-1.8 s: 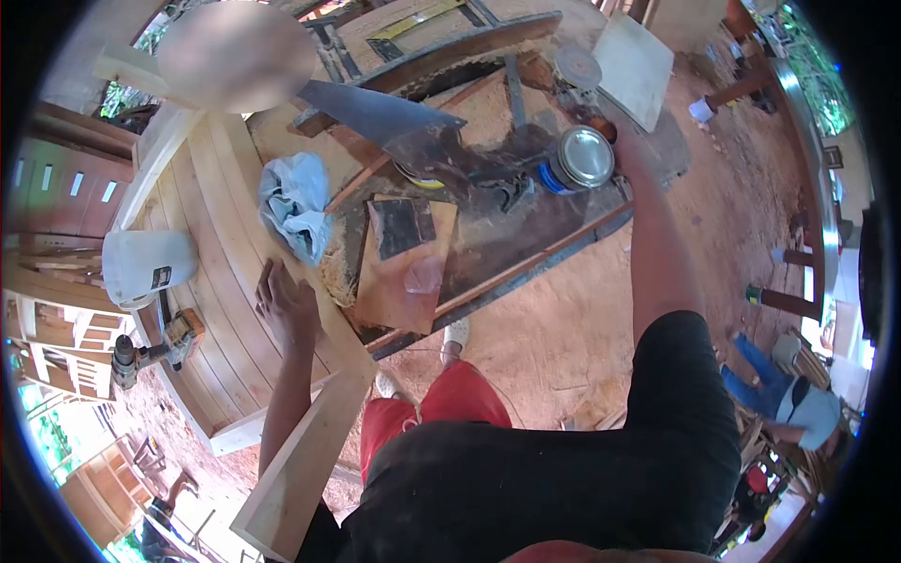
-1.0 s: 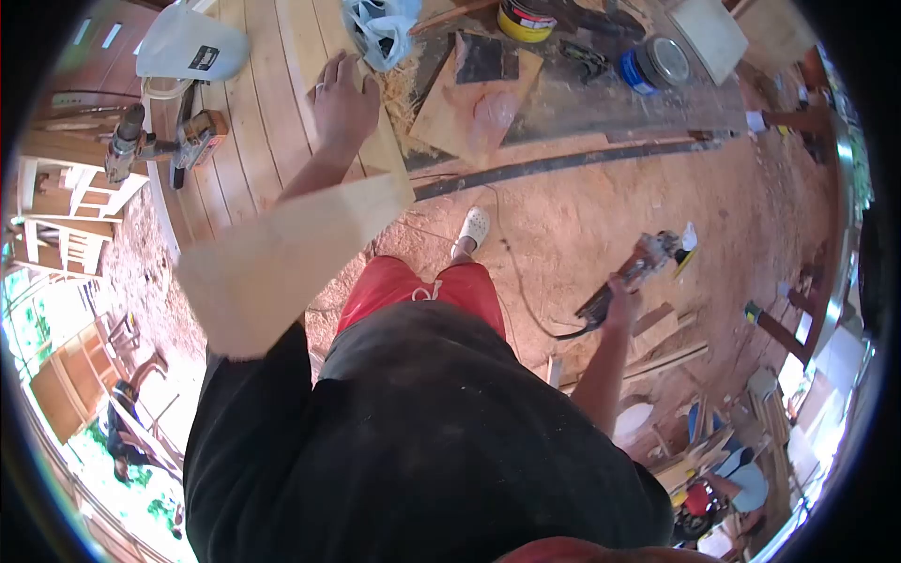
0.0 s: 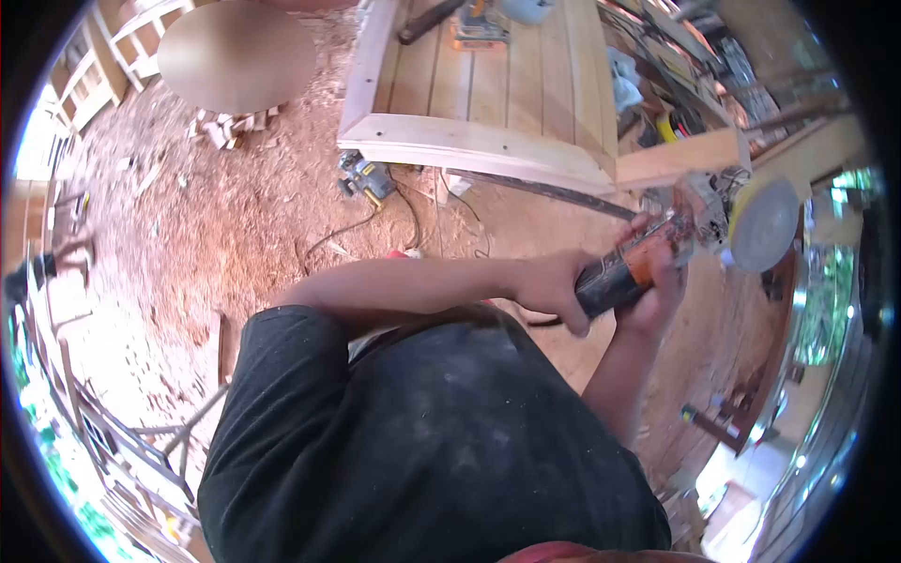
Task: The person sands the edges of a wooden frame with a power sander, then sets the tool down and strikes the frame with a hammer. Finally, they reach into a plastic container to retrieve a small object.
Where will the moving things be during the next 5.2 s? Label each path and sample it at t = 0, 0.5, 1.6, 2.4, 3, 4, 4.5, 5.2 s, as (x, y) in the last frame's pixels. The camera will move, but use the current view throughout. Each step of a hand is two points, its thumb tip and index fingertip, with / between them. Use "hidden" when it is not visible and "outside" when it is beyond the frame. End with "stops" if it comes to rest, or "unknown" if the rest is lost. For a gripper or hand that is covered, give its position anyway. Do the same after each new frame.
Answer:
orange and grey power sander with yellow disc: (664, 246) (581, 197) (449, 158) (413, 143) (397, 146) (449, 159) (510, 158) (481, 147)
left hand: (583, 339)/(605, 302) (527, 304)/(539, 273) (339, 128)/(353, 134) (341, 130)/(352, 130) (343, 132)/(354, 131) (342, 101)/(343, 104) (380, 124)/(366, 103) (431, 157)/(433, 174)
right hand: (658, 247)/(655, 214) (578, 191)/(574, 184) (426, 167)/(462, 158) (386, 152)/(420, 148) (373, 157)/(401, 147) (420, 169)/(452, 171) (488, 145)/(500, 179) (466, 135)/(475, 158)

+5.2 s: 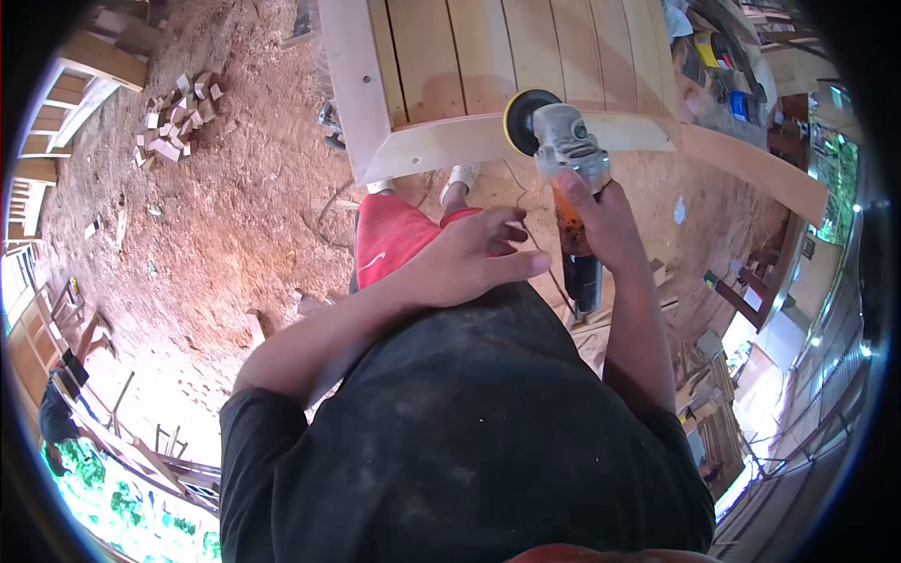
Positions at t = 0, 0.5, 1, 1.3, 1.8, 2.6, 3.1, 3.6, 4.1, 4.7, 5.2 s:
orange and grey power sander with yellow disc: (574, 180) (479, 183) (483, 177) (422, 199) (456, 187) (493, 191) (635, 191) (546, 194) (493, 195) (540, 125) (474, 116)
left hand: (546, 259)/(514, 217) (510, 217)/(512, 214) (525, 193)/(533, 200) (455, 214)/(489, 219) (485, 207)/(512, 229) (528, 219)/(541, 210) (676, 220)/(672, 221) (582, 224)/(583, 213) (527, 239)/(541, 216) (575, 283)/(575, 247) (542, 275)/(544, 243)
right hand: (562, 176)/(559, 180) (447, 200)/(460, 190) (462, 198)/(472, 189) (407, 226)/(437, 185) (444, 212)/(463, 181) (485, 200)/(490, 189) (636, 202)/(631, 201) (535, 196)/(530, 199) (483, 191)/(488, 194) (505, 152)/(520, 148) (438, 159)/(458, 160)

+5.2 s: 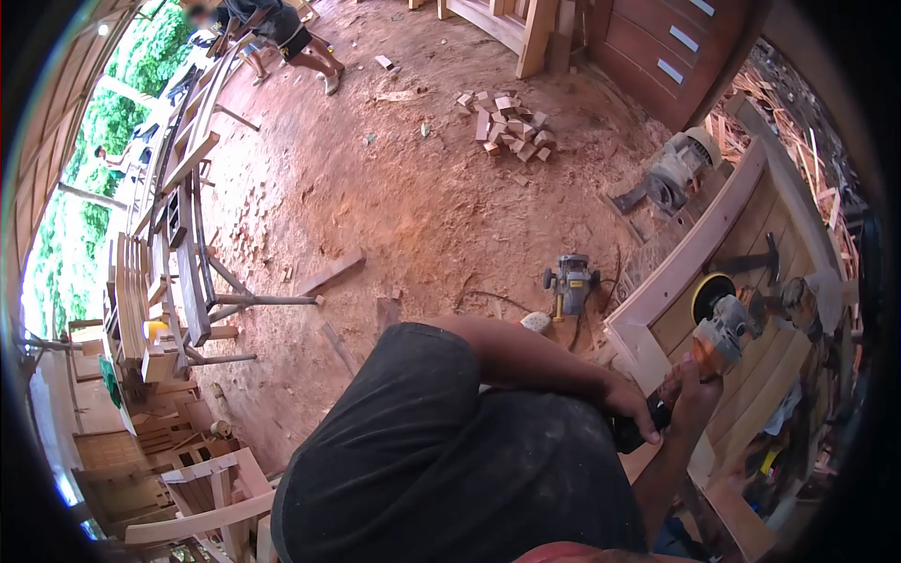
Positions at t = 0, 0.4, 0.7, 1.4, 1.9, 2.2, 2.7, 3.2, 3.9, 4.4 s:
right hand: (689, 356)/(686, 364) (687, 351)/(687, 357) (689, 355)/(697, 349) (695, 360)/(703, 351) (698, 360)/(707, 350) (696, 361)/(705, 350) (693, 367)/(704, 352) (690, 366)/(701, 351) (684, 359)/(697, 344) (686, 357)/(696, 345)

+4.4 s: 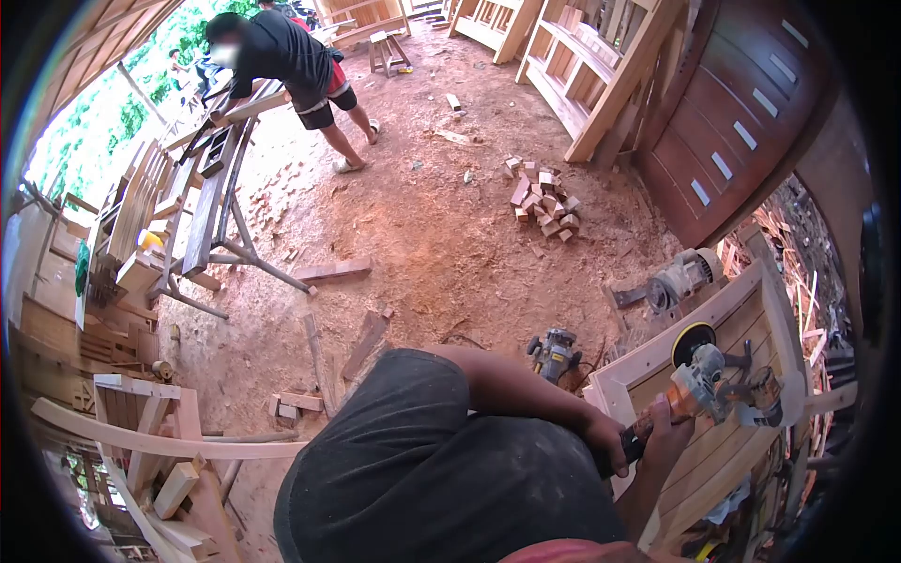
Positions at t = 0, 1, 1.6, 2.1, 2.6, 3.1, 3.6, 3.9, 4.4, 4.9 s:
orange and grey power sander with yellow disc: (681, 400) (681, 402) (675, 405) (674, 404) (677, 404) (693, 413) (700, 431) (700, 431) (693, 453) (624, 442)
left hand: (620, 475)/(624, 469) (623, 480)/(630, 474) (615, 480)/(618, 474) (613, 480)/(616, 473) (611, 480)/(617, 471) (595, 489)/(619, 475) (591, 487)/(625, 475) (593, 487)/(623, 477) (595, 497)/(616, 489) (617, 324)/(612, 326)
right hand: (663, 397)/(671, 395) (664, 402)/(674, 400) (657, 404)/(668, 399) (656, 403)/(665, 400) (657, 405)/(666, 402) (675, 416)/(680, 414) (686, 426)/(681, 431) (684, 427)/(682, 431) (686, 441)/(684, 445) (608, 438)/(623, 444)

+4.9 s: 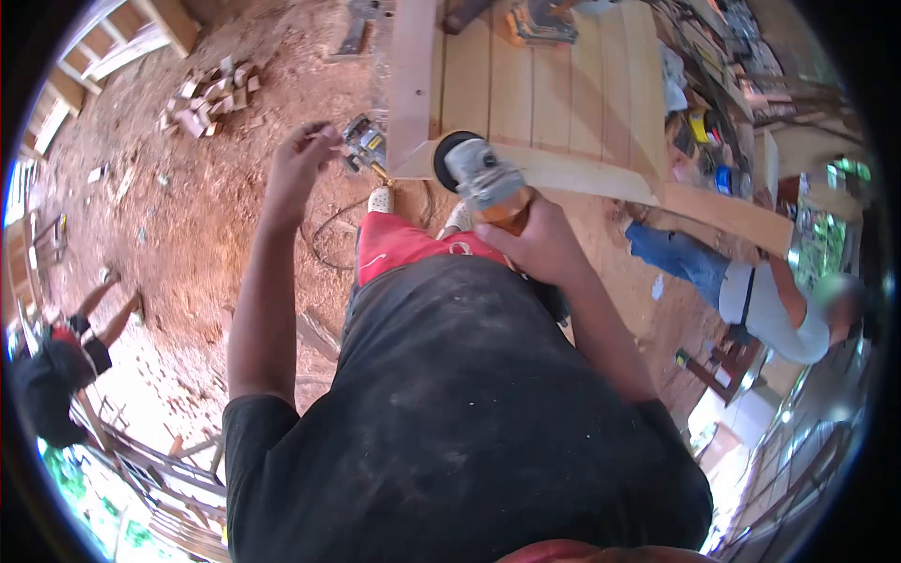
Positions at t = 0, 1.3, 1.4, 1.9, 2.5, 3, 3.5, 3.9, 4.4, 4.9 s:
orange and grey power sander with yellow disc: (503, 203) (619, 214) (632, 216) (624, 206) (608, 205) (521, 184) (483, 172) (465, 176) (485, 183) (616, 209)
left hand: (328, 129)/(333, 128) (436, 57)/(386, 33) (439, 56)/(388, 32) (431, 54)/(382, 31) (436, 55)/(397, 41) (432, 56)/(398, 40) (422, 38)/(401, 39) (417, 36)/(398, 36) (412, 43)/(408, 35) (429, 37)/(408, 29)
right hand: (480, 233)/(504, 197) (604, 212)/(597, 226) (623, 208)/(612, 222) (612, 208)/(603, 219) (602, 202)/(597, 211) (498, 189)/(507, 191) (460, 191)/(476, 187) (446, 195)/(468, 185) (466, 201)/(495, 197) (622, 193)/(605, 202)

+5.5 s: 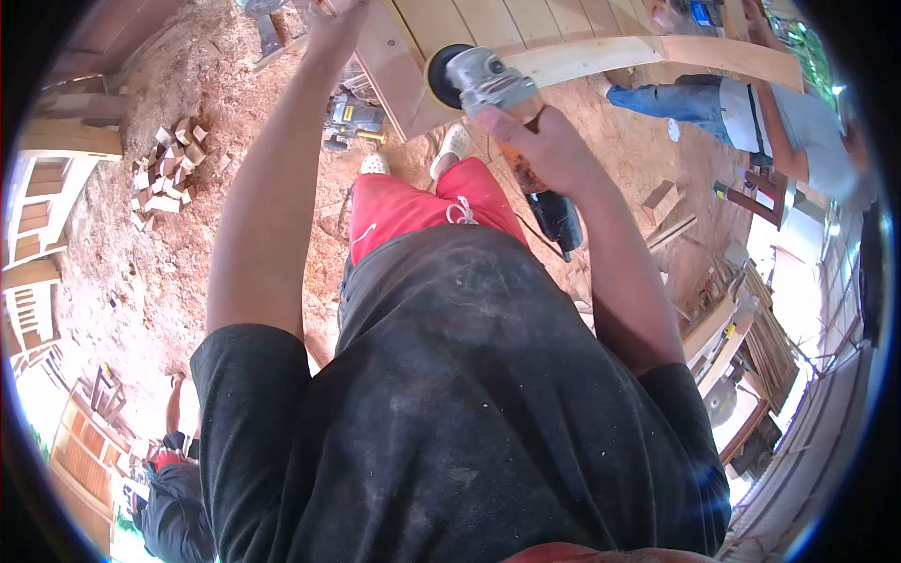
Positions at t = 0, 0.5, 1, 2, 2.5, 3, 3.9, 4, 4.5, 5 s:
orange and grey power sander with yellow disc: (510, 110) (490, 122) (617, 85) (498, 110) (479, 128) (596, 82) (520, 104) (502, 114) (570, 94) (652, 79)
left hand: outside (301, 76)/(305, 80) (392, 202)/(390, 199) (551, 114)/(547, 133) (537, 124)/(545, 145) (646, 94)/(631, 113) (570, 121)/(563, 142) (551, 129)/(549, 150) (616, 109)/(597, 131) (687, 93)/(673, 112)
right hand: (483, 118)/(495, 127) (470, 143)/(483, 137) (610, 70)/(597, 87) (484, 130)/(479, 128) (479, 156)/(478, 144) (592, 94)/(584, 94) (505, 120)/(503, 122) (484, 135)/(487, 132) (562, 100)/(555, 108) (656, 77)/(642, 85)

